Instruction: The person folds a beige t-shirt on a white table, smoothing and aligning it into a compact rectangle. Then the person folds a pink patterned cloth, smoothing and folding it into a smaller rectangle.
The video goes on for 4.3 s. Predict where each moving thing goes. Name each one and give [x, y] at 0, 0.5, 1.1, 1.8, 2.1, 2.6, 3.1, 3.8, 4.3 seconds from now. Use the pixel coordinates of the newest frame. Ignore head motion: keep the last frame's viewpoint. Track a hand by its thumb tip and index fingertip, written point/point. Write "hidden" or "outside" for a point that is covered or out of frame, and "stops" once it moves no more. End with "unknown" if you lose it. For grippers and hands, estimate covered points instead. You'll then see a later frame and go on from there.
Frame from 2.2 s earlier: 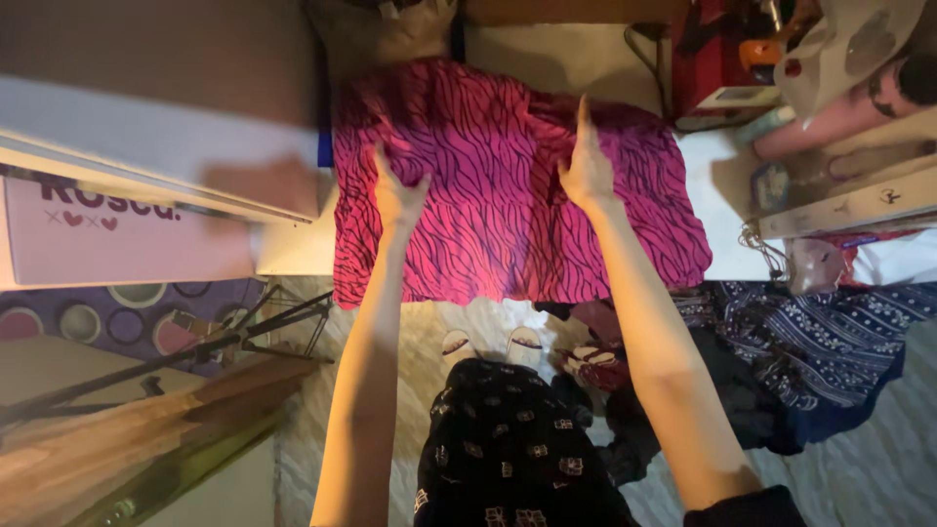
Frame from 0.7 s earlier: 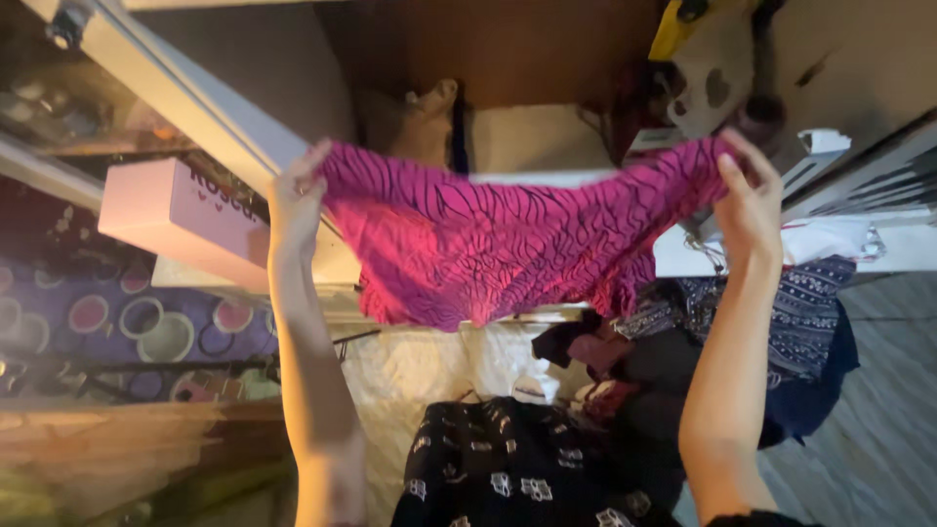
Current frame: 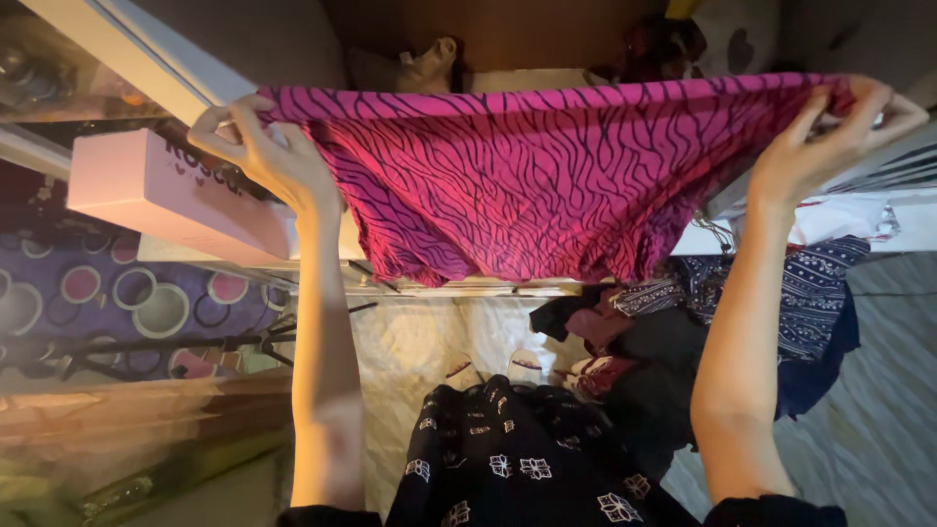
pink zebra-patterned cloth: [527, 176] [517, 159] [501, 201] [495, 207] [494, 219] [503, 214] stops
left hand: [282, 129]/[266, 100] [334, 80]/[284, 43] [380, 249]/[376, 242] [393, 270]/[391, 277] [369, 277]/[354, 286] [486, 240]/[481, 213] [505, 243]/[496, 213] [546, 224]/[547, 194] [398, 219]/[386, 191]
right hand: [818, 103]/[857, 86] [744, 51]/[781, 36] [631, 238]/[645, 225] [609, 245]/[613, 259] [624, 268]/[626, 264] [493, 244]/[493, 217] [608, 206]/[624, 189] [564, 195]/[580, 173] [543, 211]/[554, 186]

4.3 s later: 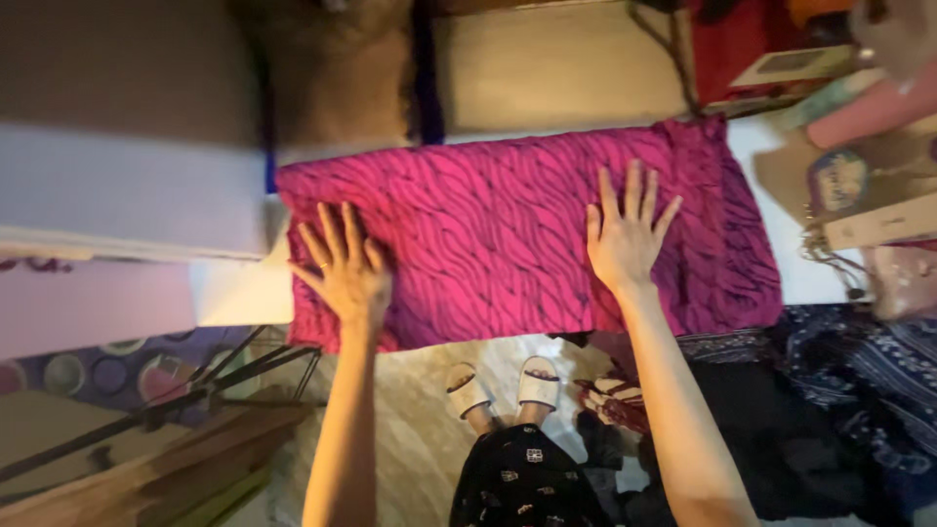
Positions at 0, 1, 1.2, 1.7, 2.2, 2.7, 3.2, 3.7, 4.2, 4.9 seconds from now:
pink zebra-patterned cloth: [527, 239] [520, 216] [539, 236] [515, 272] [606, 197] [537, 242] [542, 257] [542, 257] [542, 257] [544, 237]
left hand: [370, 239]/[343, 200] [462, 144]/[457, 135] [485, 170]/[490, 151] [396, 248]/[395, 241] [284, 176]/[279, 153] [390, 320]/[384, 290] [515, 310]/[508, 268] [425, 234]/[377, 208] [386, 232]/[358, 204] [540, 200]/[527, 138]
right hand: [585, 206]/[603, 166] [551, 213]/[547, 152] [550, 192]/[511, 142] [648, 206]/[649, 186] [858, 154]/[893, 107] [674, 325]/[687, 281] [597, 280]/[610, 235] [547, 276]/[547, 238] [502, 293]/[491, 253] [585, 298]/[615, 318]

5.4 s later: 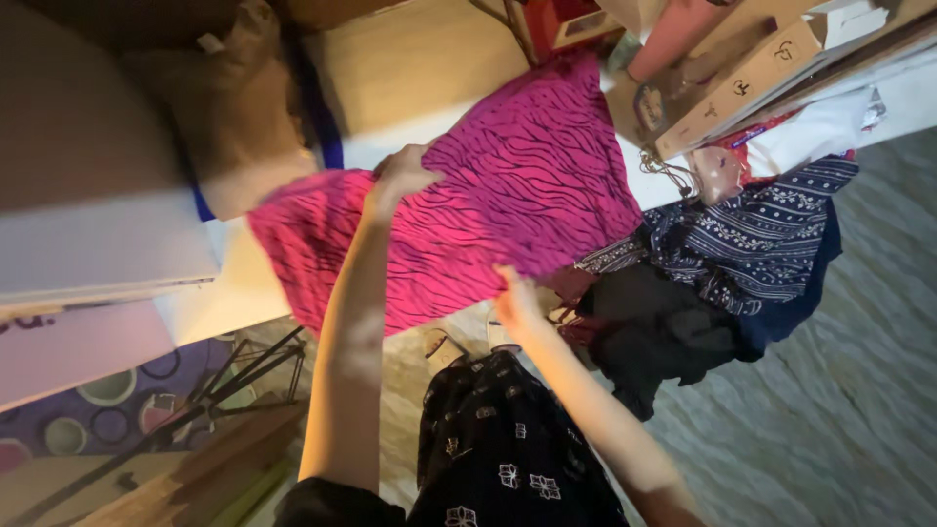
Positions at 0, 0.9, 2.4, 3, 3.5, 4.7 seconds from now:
pink zebra-patterned cloth: [461, 220] [369, 102] [437, 220] [413, 258] [492, 168] [467, 196]
left hand: [444, 175]/[427, 147] outside [455, 281]/[460, 269] [385, 259]/[381, 228] [417, 229]/[382, 204] [476, 164]/[455, 134]
right hand: [496, 265]/[492, 262] outside [513, 271]/[521, 246] [505, 191]/[489, 181] [563, 229]/[576, 217] [473, 173]/[467, 159]

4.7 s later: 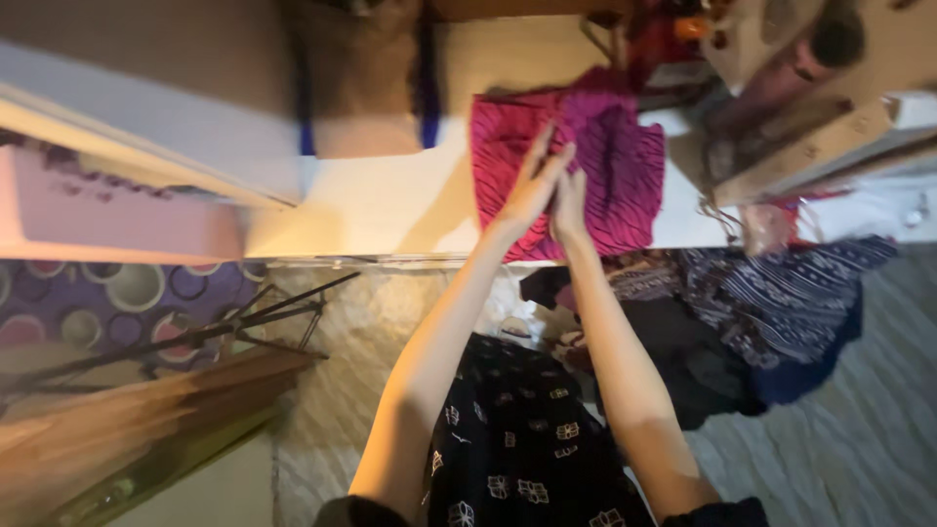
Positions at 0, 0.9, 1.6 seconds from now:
pink zebra-patterned cloth: [567, 168] [482, 170] [471, 177]
left hand: [567, 151]/[551, 122] [507, 241]/[506, 194] [551, 277]/[552, 236]
right hand: [556, 162]/[551, 151] [526, 236]/[533, 212] [628, 249]/[651, 234]

